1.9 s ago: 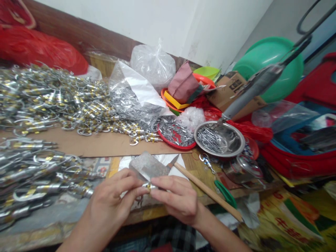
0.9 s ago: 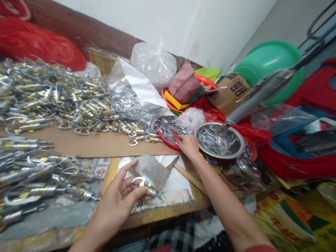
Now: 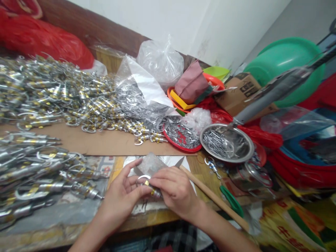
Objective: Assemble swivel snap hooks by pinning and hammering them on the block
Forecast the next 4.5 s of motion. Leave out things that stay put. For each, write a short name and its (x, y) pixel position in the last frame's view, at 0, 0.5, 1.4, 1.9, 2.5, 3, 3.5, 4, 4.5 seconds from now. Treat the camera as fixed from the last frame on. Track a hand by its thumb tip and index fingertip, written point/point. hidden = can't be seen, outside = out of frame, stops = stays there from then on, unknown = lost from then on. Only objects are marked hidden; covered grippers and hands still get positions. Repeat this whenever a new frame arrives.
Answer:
small wooden-handled hammer: (207, 191) (207, 191) (187, 171) (187, 172) (209, 192) stops
silver and brass swivel snap hook: (149, 185) (148, 183) (153, 187) (153, 189) (157, 188) (156, 185) (156, 186) (151, 194) (151, 187)
left hand: (152, 185)/(142, 161) (152, 184)/(142, 161) (154, 184)/(140, 160) (153, 184)/(142, 161) (152, 187)/(154, 185) (152, 186)/(150, 171) (152, 185)/(154, 188) (152, 186)/(153, 191) (152, 187)/(148, 170)
right hand: (157, 183)/(147, 185) (162, 194)/(148, 185) (197, 192)/(188, 174) (193, 187)/(187, 171) (178, 136)/(180, 136) (162, 171)/(157, 169) (165, 198)/(155, 192) (167, 199)/(154, 197) (159, 198)/(152, 194)

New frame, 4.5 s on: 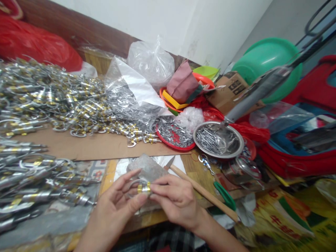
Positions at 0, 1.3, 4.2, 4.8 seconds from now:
silver and brass swivel snap hook: (135, 140) (135, 140) (130, 144) (144, 173)
left hand: (145, 188)/(141, 172) (145, 185)/(134, 162) (102, 151)/(98, 138) (145, 175)/(141, 172)
right hand: (152, 199)/(144, 195) (154, 173)/(152, 175) (140, 143)/(136, 141) (167, 136)/(163, 130)

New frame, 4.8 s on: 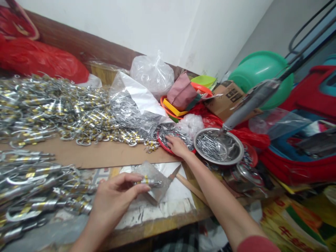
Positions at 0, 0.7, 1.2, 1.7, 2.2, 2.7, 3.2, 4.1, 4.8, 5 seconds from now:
silver and brass swivel snap hook: (147, 181) (152, 194) (144, 190) (149, 195) (150, 195) (149, 198) (152, 201) (143, 196) (147, 198) (148, 197)
left hand: (148, 183)/(144, 180) (146, 195)/(148, 193) (145, 194)/(147, 186) (143, 195)/(147, 195) (145, 196)/(147, 203) (150, 200)/(141, 177) (153, 199)/(137, 169) stops
right hand: (168, 143)/(165, 137) (172, 147)/(172, 142) (154, 189)/(148, 178) (150, 202)/(151, 183) (161, 204)/(151, 203) (154, 209)/(150, 201) (175, 147)/(171, 146) (155, 198)/(144, 197) (194, 190)/(192, 184) (196, 192)/(192, 180)

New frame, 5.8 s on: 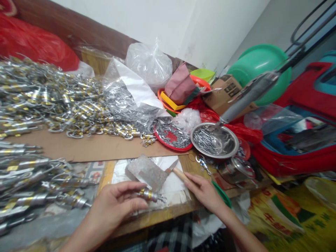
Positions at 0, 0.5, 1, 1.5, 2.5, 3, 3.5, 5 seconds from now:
small wooden-handled hammer: (184, 178) (203, 186) (203, 186) (203, 186) (203, 186) (203, 186) hidden (181, 177)
silver and brass swivel snap hook: (149, 195) (145, 189) (146, 181) (148, 186) (148, 187) (147, 191) (145, 187) (144, 189)
left hand: (147, 197)/(148, 187) (139, 187)/(143, 188) (145, 184)/(144, 168) (145, 187)/(145, 191) (151, 189)/(145, 170) (150, 185)/(137, 161) (145, 186)/(130, 160) (144, 187)/(130, 161)
right hand: (186, 180)/(183, 172) (178, 141)/(172, 140) (158, 176)/(147, 179) (156, 197)/(149, 189) (156, 198)/(151, 193) (170, 135)/(172, 132) (160, 156)/(157, 157) (184, 193)/(173, 175)

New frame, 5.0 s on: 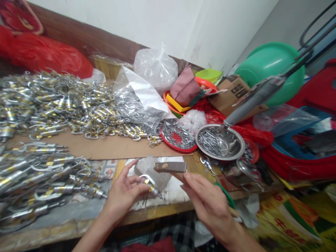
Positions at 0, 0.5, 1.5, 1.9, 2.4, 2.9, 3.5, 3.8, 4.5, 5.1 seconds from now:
small wooden-handled hammer: (181, 176) (189, 172) (200, 181) stops
silver and brass swivel snap hook: (151, 186) (152, 187) (157, 182) (154, 181) (155, 179) (156, 177) (155, 184) (152, 185) (149, 183) (145, 180)
left hand: (151, 184)/(138, 161) (150, 184)/(146, 175) (151, 180)/(157, 179) (149, 181)/(149, 166) (150, 180)/(155, 179) (153, 179)/(155, 182) (155, 183)/(146, 165) (153, 184)/(143, 163) stops
right hand: (185, 191)/(175, 174) (188, 182)/(185, 169) (172, 140)/(173, 136) (165, 151)/(163, 151) (155, 183)/(152, 175) (164, 186)/(156, 184) (181, 145)/(174, 143) (178, 141)/(174, 141) (156, 175)/(150, 180) (159, 193)/(149, 192)

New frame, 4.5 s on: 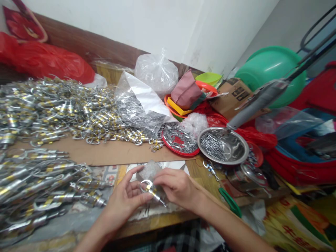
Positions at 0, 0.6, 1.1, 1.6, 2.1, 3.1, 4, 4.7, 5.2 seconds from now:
small wooden-handled hammer: (207, 195) (207, 195) (198, 184) (184, 195) (204, 187) (212, 190) stops
silver and brass swivel snap hook: (152, 191) (149, 188) (153, 190) (153, 191) (137, 183) (106, 167) stops
silver and brass swivel snap hook: hidden hidden hidden hidden hidden (149, 163) (147, 183) (155, 184) (152, 193)
left hand: (153, 192)/(143, 168) (153, 192)/(144, 168) (153, 190)/(144, 168) (155, 192)/(143, 167) (114, 166)/(109, 161) (152, 163)/(148, 145) (151, 185)/(152, 171) (149, 186)/(151, 187) (149, 188)/(152, 193)
right hand: (159, 182)/(152, 187) (162, 201)/(152, 200) (199, 188)/(196, 181) (190, 201)/(174, 187) (194, 180)/(190, 172) (180, 142)/(177, 141) (151, 182)/(150, 185) (164, 194)/(154, 193) (161, 196)/(152, 195)

